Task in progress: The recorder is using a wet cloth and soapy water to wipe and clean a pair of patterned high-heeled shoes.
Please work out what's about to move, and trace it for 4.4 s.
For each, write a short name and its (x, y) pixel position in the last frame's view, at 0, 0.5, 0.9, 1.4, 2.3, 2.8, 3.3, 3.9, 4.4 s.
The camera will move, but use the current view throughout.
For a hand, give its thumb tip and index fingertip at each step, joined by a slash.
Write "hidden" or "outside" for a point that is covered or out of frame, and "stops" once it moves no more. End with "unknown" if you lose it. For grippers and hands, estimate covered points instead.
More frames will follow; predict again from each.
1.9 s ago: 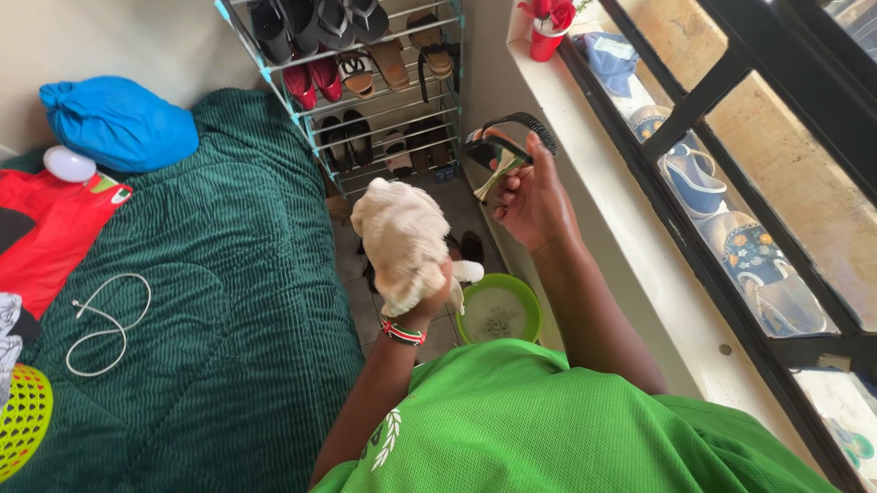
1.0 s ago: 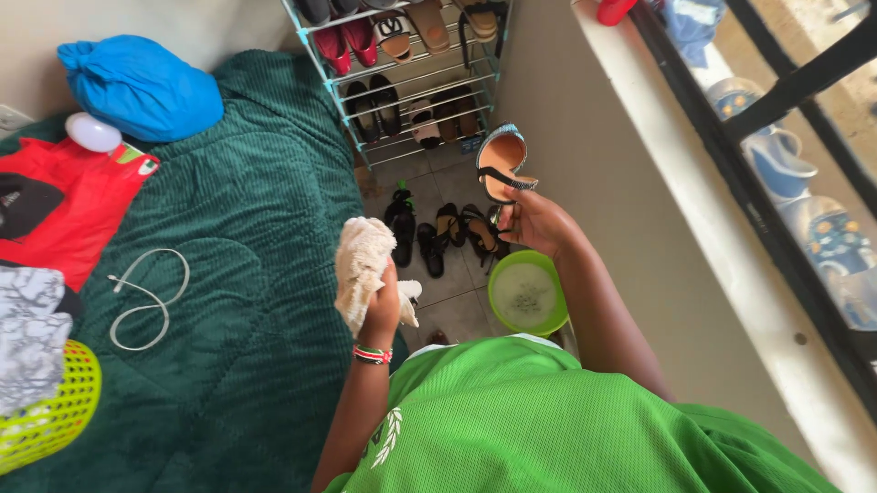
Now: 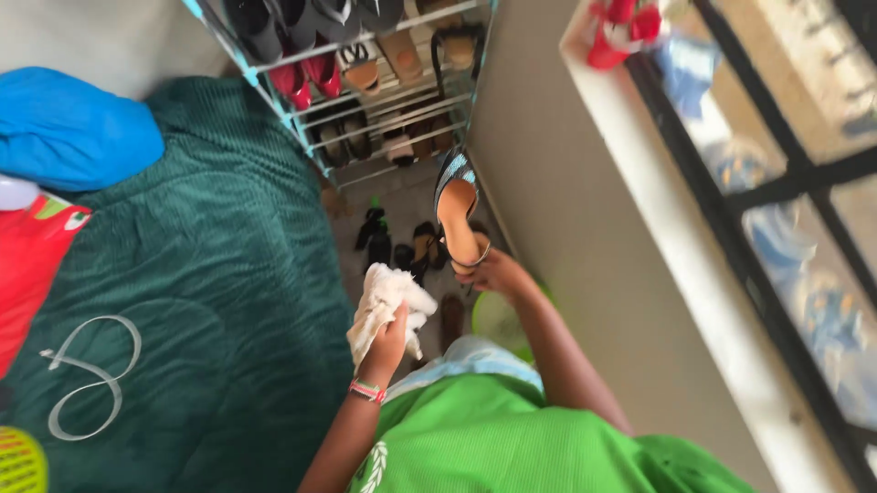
cream cleaning cloth: (385, 308) (406, 273) (417, 277) (430, 297) (425, 289) (425, 288) (423, 291) stops
sparkly patterned slingback high heel: (458, 208) (436, 181) (403, 169) (399, 149) (393, 91) (395, 88) (406, 87) (420, 88) (420, 88)
left hand: (408, 305)/(407, 298) (424, 282)/(424, 276) (430, 287)/(434, 289) (447, 301)/(448, 302) (440, 299)/(439, 297) (439, 297)/(438, 295) (437, 300)/(434, 298) stops
right hand: (469, 270)/(462, 252) (447, 229)/(442, 216) (412, 199)/(408, 194) (409, 185)/(408, 171) (394, 98)/(395, 92) (394, 90)/(394, 90) (404, 88)/(404, 85) (417, 89)/(419, 85) (436, 99)/(438, 92)

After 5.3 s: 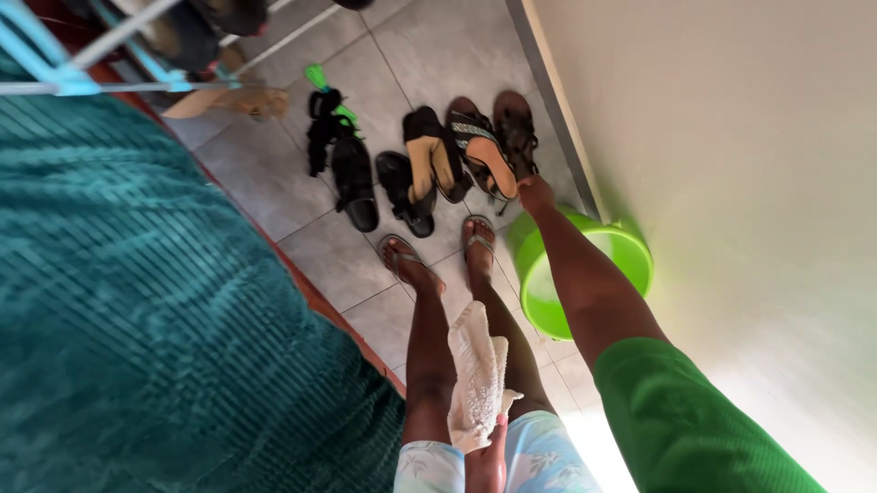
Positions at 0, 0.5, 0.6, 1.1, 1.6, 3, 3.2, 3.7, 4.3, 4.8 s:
cream cleaning cloth: (476, 377) (465, 389) (463, 392) (452, 405) (390, 462) hidden hidden hidden hidden hidden
sparkly patterned slingback high heel: (484, 155) (484, 155) (484, 166) (468, 172) outside hidden hidden hidden hidden hidden
right hand: (519, 186)/(517, 190) (504, 208)/(512, 199) (504, 204)/(512, 196) (493, 185)/(490, 182) (644, 418)/(604, 363) unknown

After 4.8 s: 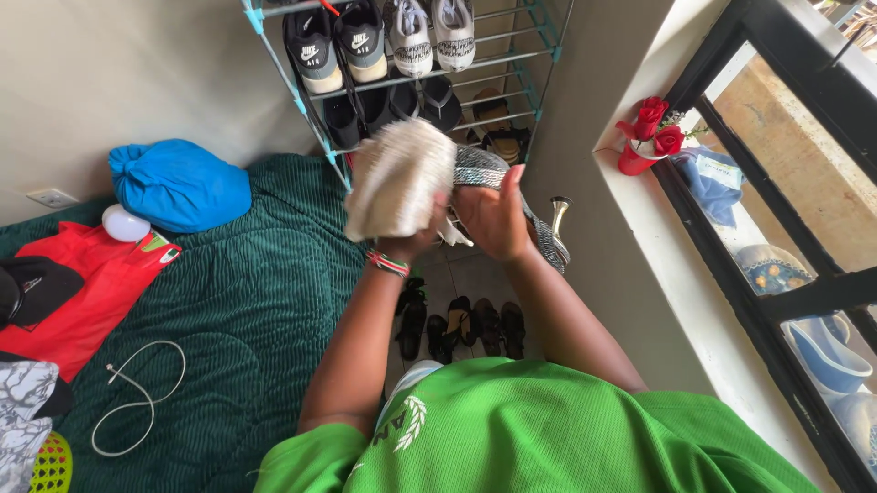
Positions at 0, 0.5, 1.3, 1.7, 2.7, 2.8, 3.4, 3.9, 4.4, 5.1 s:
cream cleaning cloth: (400, 181) (393, 180) (398, 185) (456, 181) (393, 161) (365, 151) (392, 185) (329, 140) (448, 235) (452, 205)
sparkly patterned slingback high heel: (482, 171) (496, 175) (525, 178) (557, 216) (484, 172) (475, 175) (480, 176) (467, 166) (498, 111) (500, 82)
left hand: (447, 202)/(437, 168) (433, 215)/(425, 165) (447, 210)/(450, 160) (429, 190)/(424, 146) (398, 158)/(389, 132) (401, 156)/(392, 132) (432, 179)/(409, 147) (364, 150)/(346, 131) (499, 242)/(487, 206) (500, 215)/(478, 171)
right hand: (520, 161)/(431, 178) (537, 179)/(460, 195) (493, 231)/(510, 222) (468, 222)/(451, 201) (528, 177)/(451, 205) (526, 178)/(440, 197) (501, 200)/(446, 220) (482, 183)/(466, 196) (539, 121)/(506, 99) (566, 83)/(507, 60)

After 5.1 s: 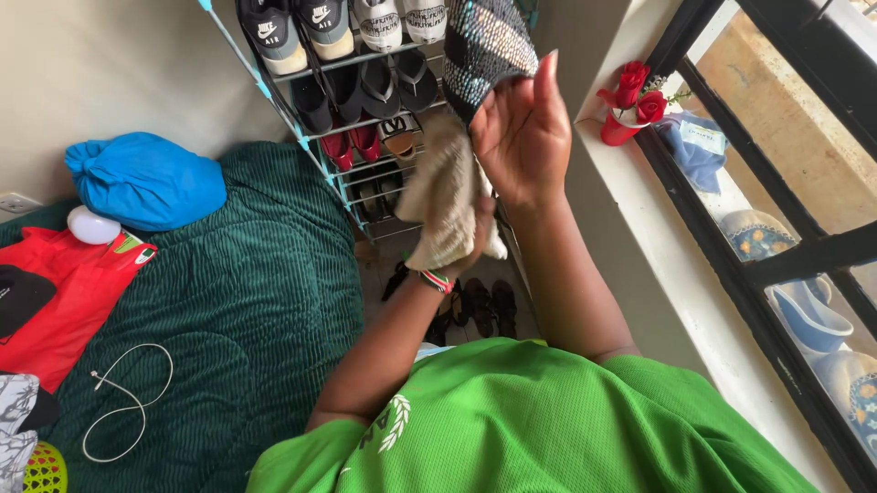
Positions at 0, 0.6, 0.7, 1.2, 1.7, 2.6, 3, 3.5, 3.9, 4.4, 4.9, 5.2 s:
cream cleaning cloth: (441, 192) (381, 141) (411, 183) (388, 191) (402, 179) (432, 205) (363, 165) (406, 186) (440, 198) (370, 165) (384, 269) (384, 208)
sparkly patterned slingback high heel: (484, 58) (450, 84) (453, 75) (450, 123) (483, 144) (475, 107) (481, 147) (440, 102) (470, 101) (492, 144) (497, 153) (491, 156)
left hand: (492, 199)/(467, 154) (425, 147)/(453, 125) (449, 173)/(438, 130) (429, 166)/(445, 158) (458, 142)/(439, 128) (485, 219)/(478, 184) (350, 175)/(357, 133) (491, 181)/(467, 155) (505, 227)/(486, 167) (365, 149)/(367, 143) (396, 222)/(392, 220) (377, 171)/(393, 171)
right hand: (555, 55)/(490, 32) (523, 99)/(451, 92) (534, 86)/(452, 81) (456, 167)/(430, 167) (522, 140)/(482, 101) (509, 110)/(474, 89) (528, 92)/(468, 96) (471, 116)/(439, 106) (509, 109)/(474, 98) (550, 106)/(487, 93) (548, 113)/(494, 105) (543, 115)/(482, 112)

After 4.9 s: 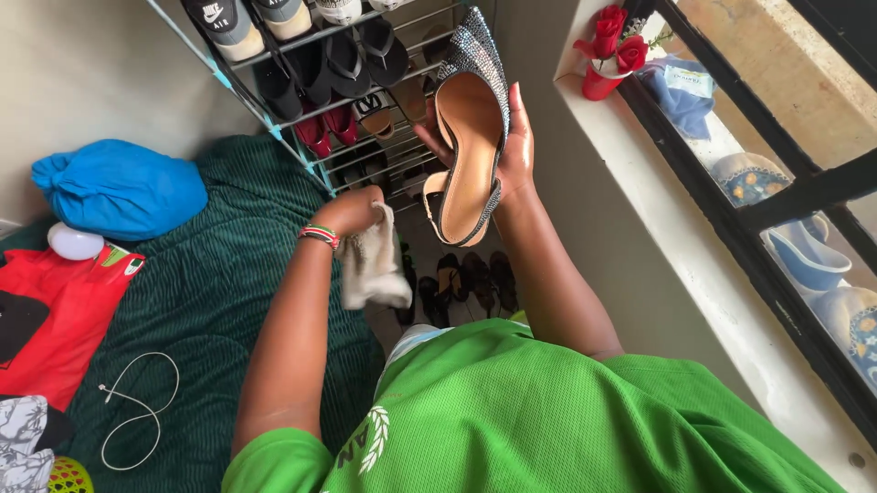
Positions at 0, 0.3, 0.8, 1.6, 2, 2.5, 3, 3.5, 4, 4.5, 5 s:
cream cleaning cloth: (373, 260) (361, 199) (425, 163) (412, 174) (433, 131) (398, 253) (409, 260) (431, 247) (412, 246) (429, 227) (410, 217)
sparkly patterned slingback high heel: (469, 130) (463, 134) (444, 133) (421, 123) (450, 119) (442, 122) (450, 117) (461, 115) (444, 122) (472, 109) (452, 102)
left hand: (379, 212)/(375, 209) (348, 162)/(366, 160) (420, 168)/(425, 145) (405, 132)/(407, 132) (450, 186)/(466, 142) (427, 131)/(422, 117) (441, 126)/(435, 114) (457, 151)/(469, 132) (437, 133)/(432, 120) (468, 143)/(474, 119) (443, 122)/(434, 99)
right hand: (519, 81)/(460, 79) (513, 84)/(449, 88) (482, 89)/(437, 89) (447, 109)/(422, 108) (486, 87)/(438, 91) (469, 99)/(437, 101) (482, 94)/(448, 93) (502, 82)/(462, 81) (468, 101)/(440, 99) (513, 75)/(479, 69) (484, 63)/(457, 59)

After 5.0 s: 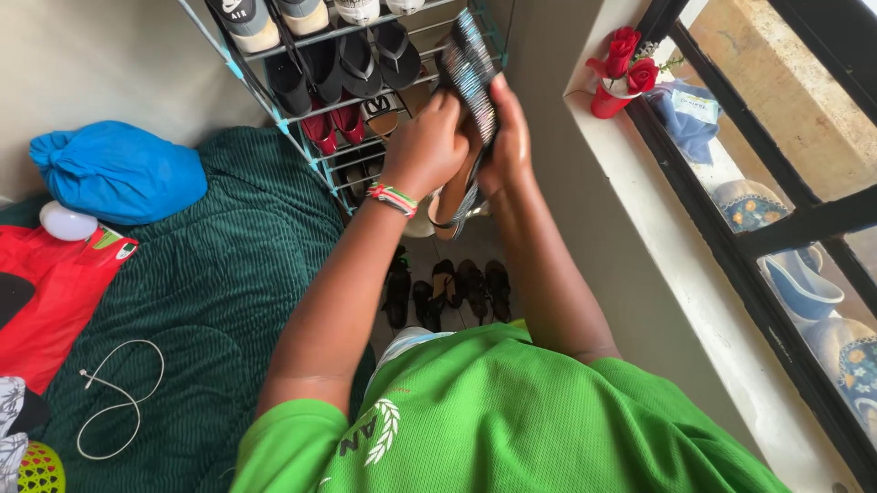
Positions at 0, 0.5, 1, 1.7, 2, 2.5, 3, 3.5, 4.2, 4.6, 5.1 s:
cream cleaning cloth: (418, 222) (447, 168) (456, 173) (459, 145) (442, 247) (425, 157) (401, 186) (390, 194) (403, 181) stops
sparkly patterned slingback high heel: (469, 112) (491, 91) (480, 92) (454, 83) (445, 89) (446, 101) (478, 102) (470, 126) (453, 97) (454, 106) (453, 107)
left hand: (458, 131)/(451, 108) (441, 227)/(474, 196) (450, 225)/(487, 189) (446, 182)/(469, 147) (428, 189)/(454, 168) (417, 171)/(410, 131) (380, 175)/(384, 153) (358, 170)/(359, 163) (439, 185)/(418, 156) (368, 167)/(364, 146) (408, 167)/(409, 161)
right hand: (503, 77)/(477, 71) (546, 36)/(479, 27) (529, 37)/(470, 29) (474, 60)/(461, 38) (480, 60)/(442, 47) (495, 63)/(446, 54) (536, 67)/(479, 52) (534, 117)/(497, 104) (494, 66)/(468, 53) (507, 80)/(472, 71) (512, 82)/(470, 70)

